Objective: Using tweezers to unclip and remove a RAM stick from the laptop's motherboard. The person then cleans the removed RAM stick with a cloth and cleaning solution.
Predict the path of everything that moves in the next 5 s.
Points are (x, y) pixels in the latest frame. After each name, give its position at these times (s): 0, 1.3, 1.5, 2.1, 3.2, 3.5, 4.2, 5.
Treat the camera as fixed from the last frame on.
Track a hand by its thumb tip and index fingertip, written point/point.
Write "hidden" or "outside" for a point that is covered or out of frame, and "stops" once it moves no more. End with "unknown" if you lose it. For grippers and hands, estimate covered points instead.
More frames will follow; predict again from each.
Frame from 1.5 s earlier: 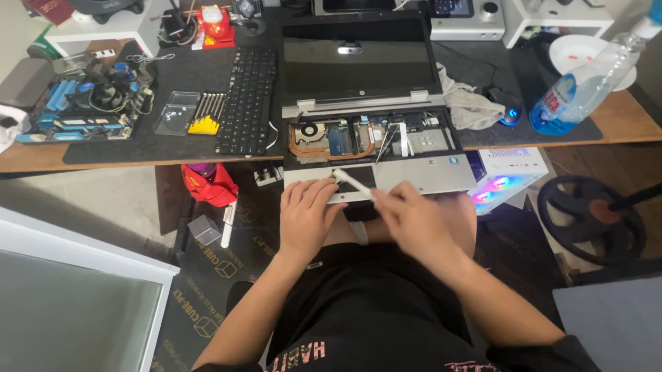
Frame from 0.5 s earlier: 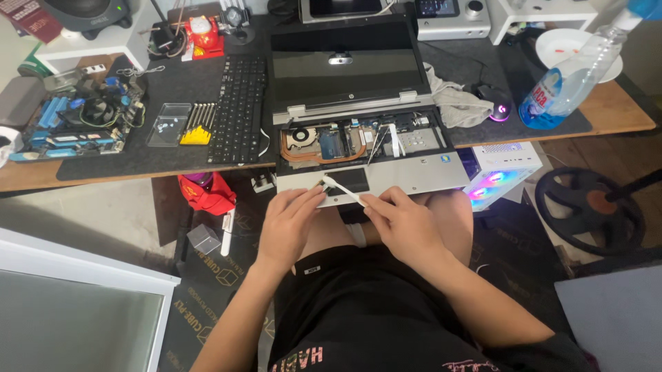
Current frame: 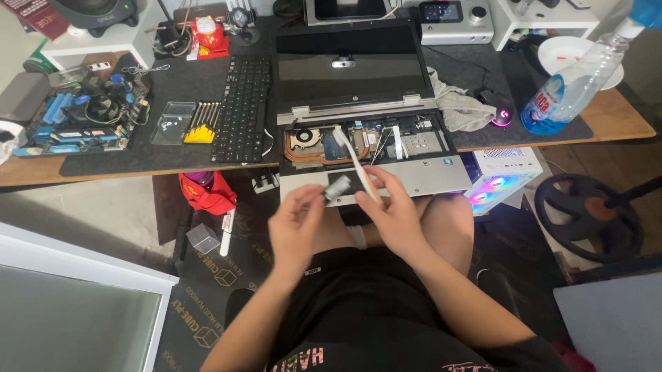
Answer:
white toothbrush: (358, 167) (337, 202) (331, 208) (347, 185) (348, 207) (344, 209) (357, 185) (359, 156)
RAM stick: (336, 188) (308, 185) (304, 183) (312, 183) (317, 179) (324, 185) (318, 177) (348, 193)
left hand: (323, 205)/(323, 191) (296, 194)/(322, 166) (274, 176)/(319, 165) (281, 174)/(326, 160) (301, 173)/(325, 157) (286, 174)/(340, 158) (296, 170)/(327, 154) (371, 210)/(351, 175)
right hand: (362, 199)/(370, 174) (349, 220)/(343, 203) (353, 227)/(346, 213) (359, 221)/(350, 210) (361, 220)/(353, 205) (357, 225)/(351, 212) (369, 215)/(364, 200) (357, 193)/(360, 199)

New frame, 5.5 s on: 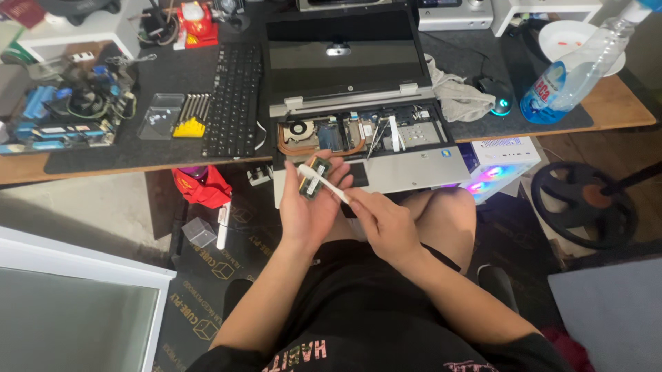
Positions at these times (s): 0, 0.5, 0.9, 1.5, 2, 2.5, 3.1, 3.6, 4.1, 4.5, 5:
white toothbrush: (336, 191) (339, 207) (347, 186) (351, 181) (339, 196) (340, 189) (399, 169) (432, 126) (477, 149) (481, 153) (360, 143)
RAM stick: (314, 179) (317, 180) (310, 181) (308, 179) (286, 182) (297, 178) (330, 164) (316, 126) (320, 98) (335, 104) (327, 103)
left hand: (287, 170)/(329, 159) (271, 174)/(335, 165) (268, 171)/(330, 161) (269, 170)/(325, 163) (241, 180)/(298, 162) (262, 176)/(308, 164) (287, 139)/(356, 155) (306, 108)/(327, 116) (328, 101)/(331, 98) (329, 114)/(330, 111) (322, 171)/(327, 165)
right hand: (348, 213)/(344, 202) (361, 219)/(353, 210) (361, 215)/(357, 200) (364, 218)/(357, 210) (356, 221)/(350, 205) (355, 218)/(350, 202) (407, 197)/(407, 177) (437, 156)/(439, 139) (482, 171)/(484, 158) (483, 175)/(487, 162) (374, 152)/(368, 148)

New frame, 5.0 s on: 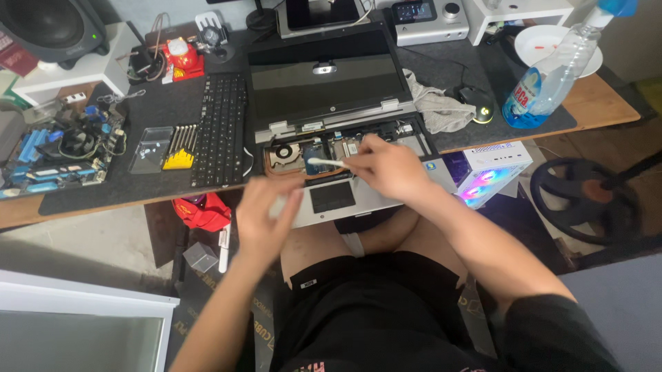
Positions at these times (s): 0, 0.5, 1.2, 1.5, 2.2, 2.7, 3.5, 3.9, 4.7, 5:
white toothbrush: (342, 164) (336, 163) (320, 175) (325, 176) (445, 138) (473, 151) (456, 176) (357, 176) (310, 188) (315, 193)
metal tweezers: (357, 160) (357, 160) (357, 160) (357, 160) (357, 160) (359, 143) (361, 118) (343, 123) stops
left hand: (304, 196)/(308, 191) (321, 280)/(313, 261) (330, 293)/(322, 267) (331, 293)/(322, 267) (346, 286)/(345, 288) (352, 163)/(349, 158) (341, 137)/(335, 127) (279, 213)/(274, 206) (291, 225)/(285, 217) (305, 230)/(286, 216)
right hand: (356, 173)/(351, 169) (349, 179)/(348, 177) (330, 191)/(332, 187) (337, 188)/(336, 184) (455, 172)/(454, 151) (482, 192)/(476, 177) (423, 253)/(456, 177) (368, 196)/(356, 173) (312, 211)/(311, 199) (323, 217)/(316, 203)

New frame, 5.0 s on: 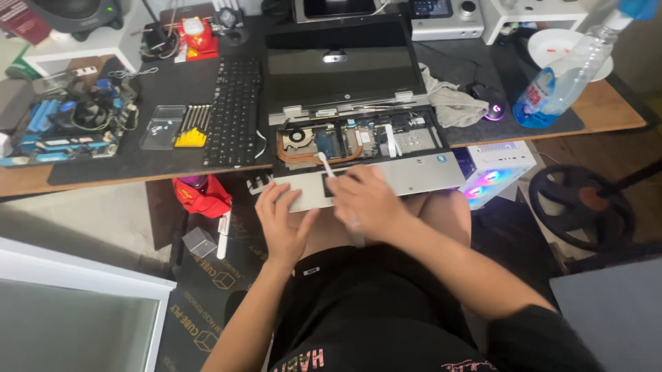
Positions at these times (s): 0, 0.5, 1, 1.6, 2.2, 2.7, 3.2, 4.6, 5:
white toothbrush: (332, 177) (354, 166) (345, 184) (328, 174) (336, 163) (354, 155) (348, 169) (348, 180) (351, 173)
right hand: (338, 200)/(331, 187) (357, 183)/(351, 173) (344, 199)/(346, 194) (329, 198)/(325, 185) (339, 182)/(332, 169) (366, 180)/(354, 167) (348, 189)/(350, 187) (356, 199)/(349, 189) (354, 194)/(347, 182)

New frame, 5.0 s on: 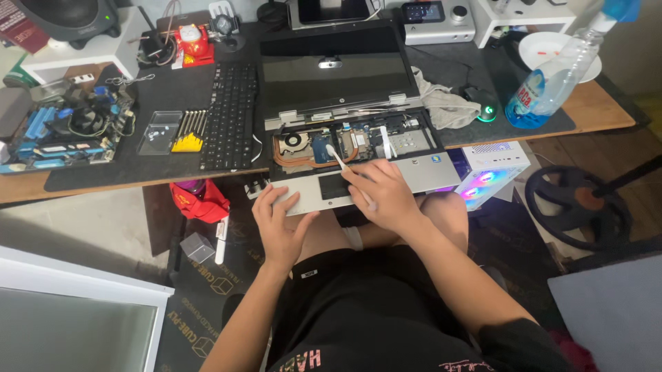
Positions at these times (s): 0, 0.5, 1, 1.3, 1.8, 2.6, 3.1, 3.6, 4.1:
white toothbrush: (348, 173) (336, 176) (345, 173) (342, 166) (344, 182) (353, 177) (404, 195) (400, 192) (392, 189)
left hand: (319, 217)/(298, 201) (319, 217)/(299, 201) (318, 218)/(299, 201) (319, 217)/(299, 201) (318, 217)/(299, 200) (319, 217)/(300, 201) (337, 202)/(325, 183) (350, 173)/(346, 163) (344, 159)/(344, 152)
right hand: (351, 194)/(344, 182) (343, 200)/(332, 186) (356, 191)/(343, 182) (349, 188)/(339, 180) (352, 205)/(341, 194) (359, 201)/(351, 189) (409, 213)/(397, 203) (422, 263)/(393, 207) (403, 224)/(393, 202)

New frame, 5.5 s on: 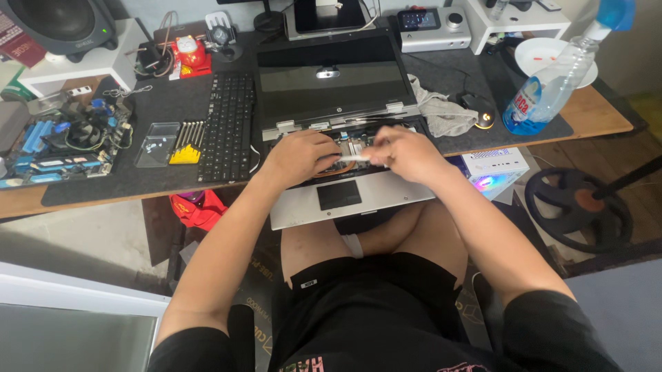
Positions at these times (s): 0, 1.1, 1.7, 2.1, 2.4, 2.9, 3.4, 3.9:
white toothbrush: (368, 158) (368, 157) (369, 152) (368, 154) (368, 146) (368, 151) (361, 160) (358, 174)
left hand: (339, 162)/(337, 159) (338, 165)/(338, 159) (339, 163)/(338, 158) (340, 163)/(339, 158) (338, 162)/(338, 157) (339, 162)/(338, 157) (341, 178)/(340, 169) (366, 225)/(340, 172)
right hand: (372, 166)/(366, 161) (379, 167)/(371, 162) (377, 164)/(370, 162) (376, 163)/(369, 161) (379, 156)/(367, 153) (379, 164)/(369, 160) (368, 172)/(363, 165) (362, 208)/(365, 185)

